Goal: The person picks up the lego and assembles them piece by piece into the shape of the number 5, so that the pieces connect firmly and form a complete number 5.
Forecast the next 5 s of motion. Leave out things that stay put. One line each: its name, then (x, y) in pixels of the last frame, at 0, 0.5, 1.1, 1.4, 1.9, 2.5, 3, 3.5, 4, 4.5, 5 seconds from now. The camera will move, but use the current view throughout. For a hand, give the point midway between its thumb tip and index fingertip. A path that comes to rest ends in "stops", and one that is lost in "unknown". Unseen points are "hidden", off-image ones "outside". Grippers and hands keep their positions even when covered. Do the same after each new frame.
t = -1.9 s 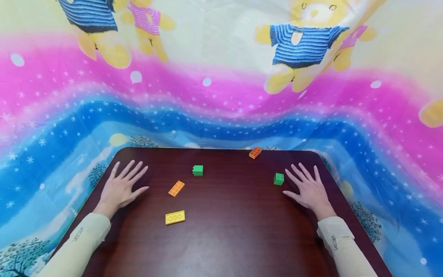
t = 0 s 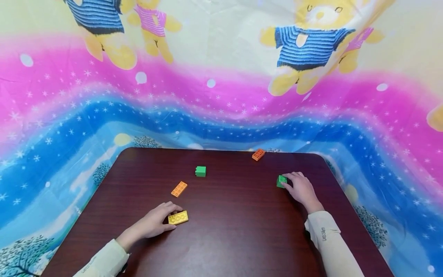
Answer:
yellow flat lego plate: (178, 218) (179, 217) (186, 210) (189, 207) (193, 208) (197, 209) (201, 211) (203, 213) (206, 214) (208, 214) (210, 214)
left hand: (181, 220) (183, 218) (191, 210) (194, 208) (196, 207) (199, 208) (202, 211) (204, 214) (206, 216) stops

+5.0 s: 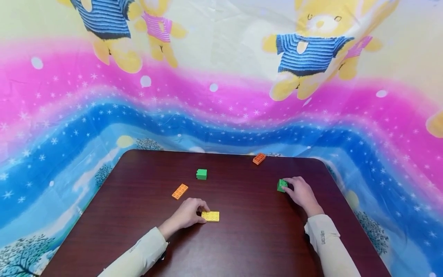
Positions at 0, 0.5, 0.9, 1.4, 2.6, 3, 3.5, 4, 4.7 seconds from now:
green square lego brick: (282, 185) (282, 185) (282, 185) (271, 187) (236, 201) (225, 206) (219, 208) (216, 210) (215, 211)
right hand: (286, 185) (286, 185) (285, 185) (274, 187) (238, 204) (227, 210) (219, 213) (217, 214) (216, 215)

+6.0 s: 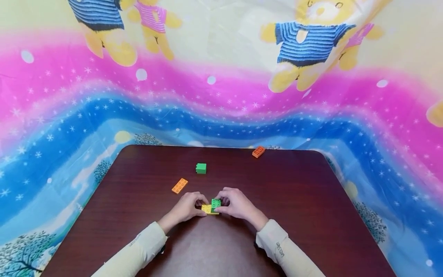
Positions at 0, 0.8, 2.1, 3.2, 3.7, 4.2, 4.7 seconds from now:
right hand: (216, 208) (215, 208) (215, 208) (215, 208) (216, 209) (220, 206) (244, 179)

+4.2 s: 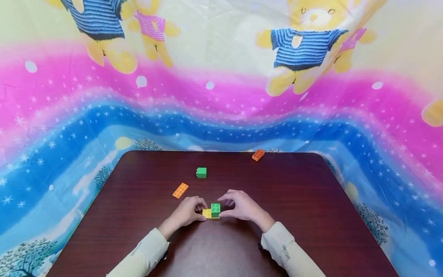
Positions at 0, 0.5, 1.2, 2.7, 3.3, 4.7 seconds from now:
thick orange lego brick: (258, 155) (258, 155) (258, 155) (249, 162) (249, 160) (249, 169)
right hand: (220, 210) (244, 182) (257, 161) (251, 159) (248, 160) (251, 168)

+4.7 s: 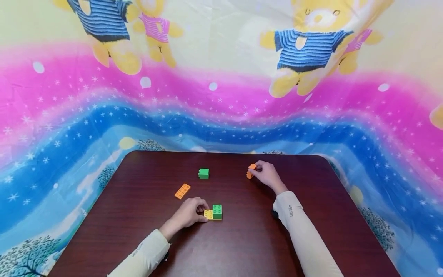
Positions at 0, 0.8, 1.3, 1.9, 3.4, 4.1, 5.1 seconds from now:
thick orange lego brick: (251, 171) (239, 180) (227, 190) (218, 199) (212, 207) stops
right hand: (253, 170) (243, 182) (228, 192) (221, 202) (214, 210) stops

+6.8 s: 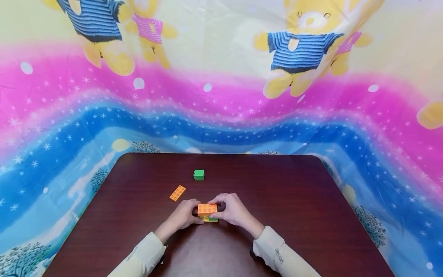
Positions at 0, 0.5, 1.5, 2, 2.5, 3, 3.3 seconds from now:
left hand: (205, 219) (205, 219) (205, 218) (205, 219) (204, 212) (197, 176) (197, 173)

